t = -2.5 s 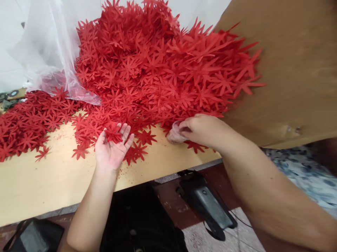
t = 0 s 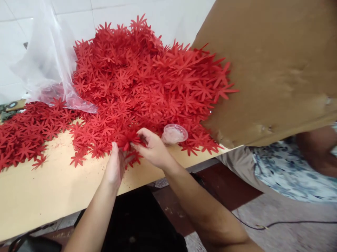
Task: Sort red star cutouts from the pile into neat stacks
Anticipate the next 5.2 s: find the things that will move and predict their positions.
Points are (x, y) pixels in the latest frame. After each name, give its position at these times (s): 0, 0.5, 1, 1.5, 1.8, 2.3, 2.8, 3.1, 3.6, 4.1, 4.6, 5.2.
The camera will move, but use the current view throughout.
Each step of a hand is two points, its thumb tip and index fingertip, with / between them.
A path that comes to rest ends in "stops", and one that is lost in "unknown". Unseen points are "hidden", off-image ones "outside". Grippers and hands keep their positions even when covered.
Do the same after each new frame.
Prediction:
small stack of red star cutouts: (126, 139) (113, 146) (112, 147) (118, 147) (118, 149) (120, 149) (116, 150) (103, 151) (109, 144) (100, 144) (96, 146) (90, 142)
left hand: (115, 139)/(128, 137) (123, 144)/(119, 141) (124, 145)/(117, 144) (123, 146)/(120, 146) (123, 147)/(119, 148) (126, 147)/(121, 151) (125, 149)/(117, 148) (114, 145)/(108, 148) (118, 143)/(112, 141) (106, 137)/(104, 142) (100, 143)/(97, 139) (94, 140)/(92, 144)
right hand: (130, 144)/(132, 143) (159, 124)/(161, 110) (138, 137)/(136, 119) (121, 150)/(118, 141) (123, 153)/(121, 142) (125, 148)/(127, 142) (123, 143)/(126, 144) (128, 131)/(132, 131) (106, 134)/(121, 142) (112, 124)/(118, 131) (116, 127)/(109, 125) (92, 140)/(96, 140)

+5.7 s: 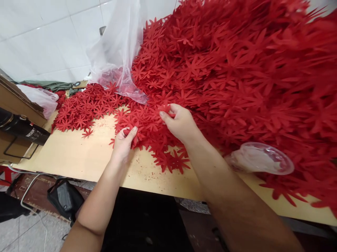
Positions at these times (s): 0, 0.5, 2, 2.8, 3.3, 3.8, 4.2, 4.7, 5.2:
small stack of red star cutouts: (132, 129) (136, 126) (142, 129) (148, 123) (151, 121) (144, 118) (147, 117) (150, 117) (151, 120)
left hand: (140, 126)/(134, 132) (147, 125)/(140, 130) (149, 131)/(145, 129) (152, 127)/(148, 128) (159, 124)/(151, 123) (150, 115)/(143, 121) (153, 118)/(149, 121) (155, 117)/(149, 126) (158, 121)/(152, 124)
right hand: (156, 111)/(162, 115) (158, 108)/(163, 99) (158, 118)/(164, 117) (155, 122)/(159, 127) (157, 117)/(164, 130) (160, 110)/(161, 105) (149, 114)/(153, 118) (166, 108)/(165, 99) (165, 109)/(165, 108)

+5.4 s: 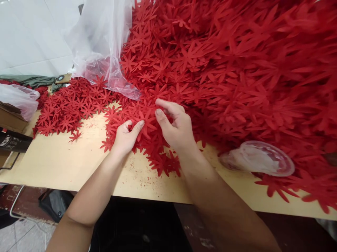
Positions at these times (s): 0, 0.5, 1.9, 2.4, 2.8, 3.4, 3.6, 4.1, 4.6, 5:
left hand: (146, 120)/(140, 129) (152, 125)/(144, 126) (145, 123)/(142, 118) (147, 122)/(144, 123) (146, 121)/(140, 125) (151, 124)/(144, 118) (150, 123)/(142, 118) (144, 118)/(139, 119) (148, 120)/(139, 123) (148, 120)/(139, 118)
right hand: (153, 113)/(153, 105) (158, 107)/(162, 117) (162, 114)/(157, 107) (144, 122)/(141, 121) (159, 110)/(159, 114) (148, 116)/(163, 128) (143, 119)/(154, 127) (152, 118)/(151, 117) (149, 116)/(153, 117) (157, 111)/(160, 118)

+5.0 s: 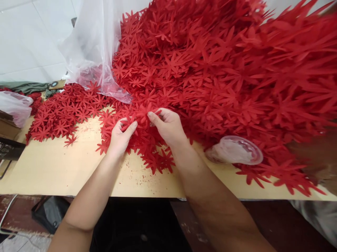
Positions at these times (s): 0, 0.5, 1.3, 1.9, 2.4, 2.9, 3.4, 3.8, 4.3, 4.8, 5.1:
small stack of red star cutouts: (137, 118) (139, 115) (129, 115) (137, 117) (136, 118) (134, 117) (124, 115) (127, 116) (130, 117) (140, 116) (141, 116)
left hand: (140, 121)/(132, 121) (141, 117)/(136, 118) (130, 115)/(125, 120) (139, 116)/(136, 122) (140, 119)/(136, 118) (138, 120)/(133, 116) (127, 115)/(122, 118) (129, 115)/(124, 119) (133, 117)/(133, 126) (135, 119)/(134, 119) (133, 120)/(131, 115)
right hand: (147, 113)/(151, 120) (147, 114)/(150, 124) (150, 111)/(152, 114) (141, 120)/(141, 120) (138, 121)/(144, 123) (142, 120)/(148, 124) (150, 114)/(158, 122) (145, 118)/(153, 126) (140, 121)/(142, 108) (146, 114)/(151, 122) (154, 109)/(165, 124)

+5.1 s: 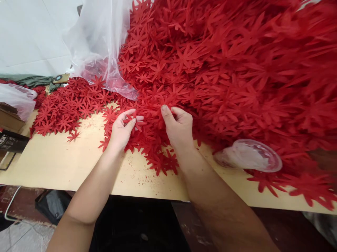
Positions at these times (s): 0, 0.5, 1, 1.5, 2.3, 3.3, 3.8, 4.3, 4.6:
small stack of red star cutouts: (147, 113) (145, 119) (152, 117) (142, 119) (140, 117) hidden hidden hidden hidden
left hand: (139, 118)/(136, 112) (140, 115)/(135, 119) (138, 118)/(138, 113) (140, 115)/(139, 123) (141, 122)/(137, 113) (115, 113)/(114, 105) (88, 117)/(86, 112) (100, 124)/(99, 118) (92, 121)/(94, 115)
right hand: (162, 106)/(172, 123) (151, 117)/(162, 129) (152, 117)/(155, 108) (141, 123)/(140, 121) (144, 119)/(144, 111) (143, 126)/(140, 116) (139, 130)/(135, 128) (142, 127)/(139, 126) (143, 126)/(141, 125)

